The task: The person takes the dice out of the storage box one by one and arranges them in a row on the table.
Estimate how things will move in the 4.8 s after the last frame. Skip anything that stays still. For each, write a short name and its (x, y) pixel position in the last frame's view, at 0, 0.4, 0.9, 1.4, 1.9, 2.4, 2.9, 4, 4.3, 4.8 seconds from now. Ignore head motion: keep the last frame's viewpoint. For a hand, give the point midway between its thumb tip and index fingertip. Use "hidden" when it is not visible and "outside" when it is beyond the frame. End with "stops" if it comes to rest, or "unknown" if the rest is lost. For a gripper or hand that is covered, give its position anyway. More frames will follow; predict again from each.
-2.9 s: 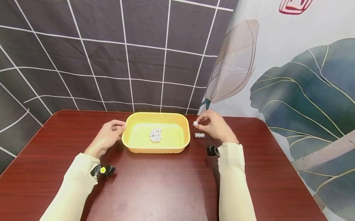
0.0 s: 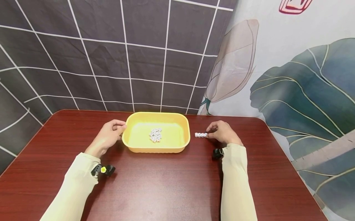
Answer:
right hand: (210, 135) (206, 129) (199, 126) (187, 125) (176, 126) (167, 129) (163, 133) (165, 138) stops

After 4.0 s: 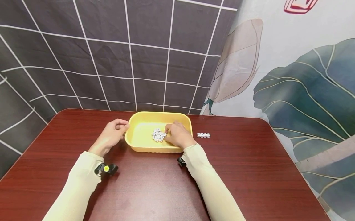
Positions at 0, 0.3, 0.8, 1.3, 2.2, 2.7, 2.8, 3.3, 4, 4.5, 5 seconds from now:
small white die: (165, 134) (165, 135) (166, 133) (166, 133) (173, 129) (180, 127) (181, 127) (188, 125) (198, 125) (203, 126) (209, 127)
right hand: (167, 138) (168, 137) (169, 137) (168, 135) (176, 131) (182, 130) (184, 129) (191, 128) (201, 128) (207, 128) (212, 129)

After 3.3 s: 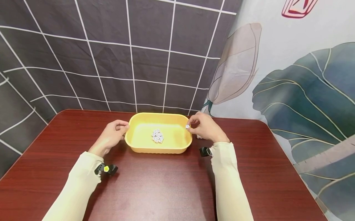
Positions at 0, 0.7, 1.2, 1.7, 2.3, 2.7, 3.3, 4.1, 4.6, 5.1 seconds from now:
small white die: (187, 126) (198, 126) (203, 127) (209, 128) (213, 132) (213, 135) (211, 136) stops
right hand: (190, 129) (201, 129) (206, 130) (212, 130) (217, 134) (217, 137) (214, 139) (213, 132) (205, 128) (198, 126)

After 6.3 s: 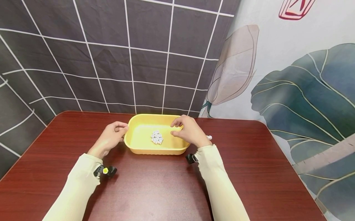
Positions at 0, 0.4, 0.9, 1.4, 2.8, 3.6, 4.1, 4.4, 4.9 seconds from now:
small white die: hidden hidden hidden hidden (163, 140) (167, 136) (170, 134) (173, 133) (178, 131)
right hand: (173, 131) (167, 133) (162, 139) (163, 143) (167, 143) (169, 139) (173, 136) (176, 135) (181, 134)

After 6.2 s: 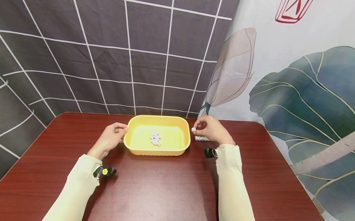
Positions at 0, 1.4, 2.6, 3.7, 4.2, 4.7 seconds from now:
small white die: (194, 130) (211, 131) (212, 139) stops
right hand: (196, 132) (214, 133) (216, 141) (211, 134) (204, 130) (193, 128)

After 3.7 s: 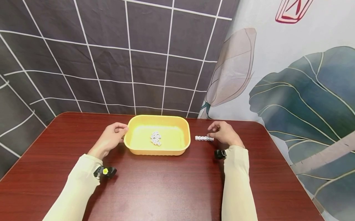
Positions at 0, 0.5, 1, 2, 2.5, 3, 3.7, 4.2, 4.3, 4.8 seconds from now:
right hand: (211, 134) (204, 129) (193, 128) (176, 129) (169, 131) (165, 133) (164, 138) stops

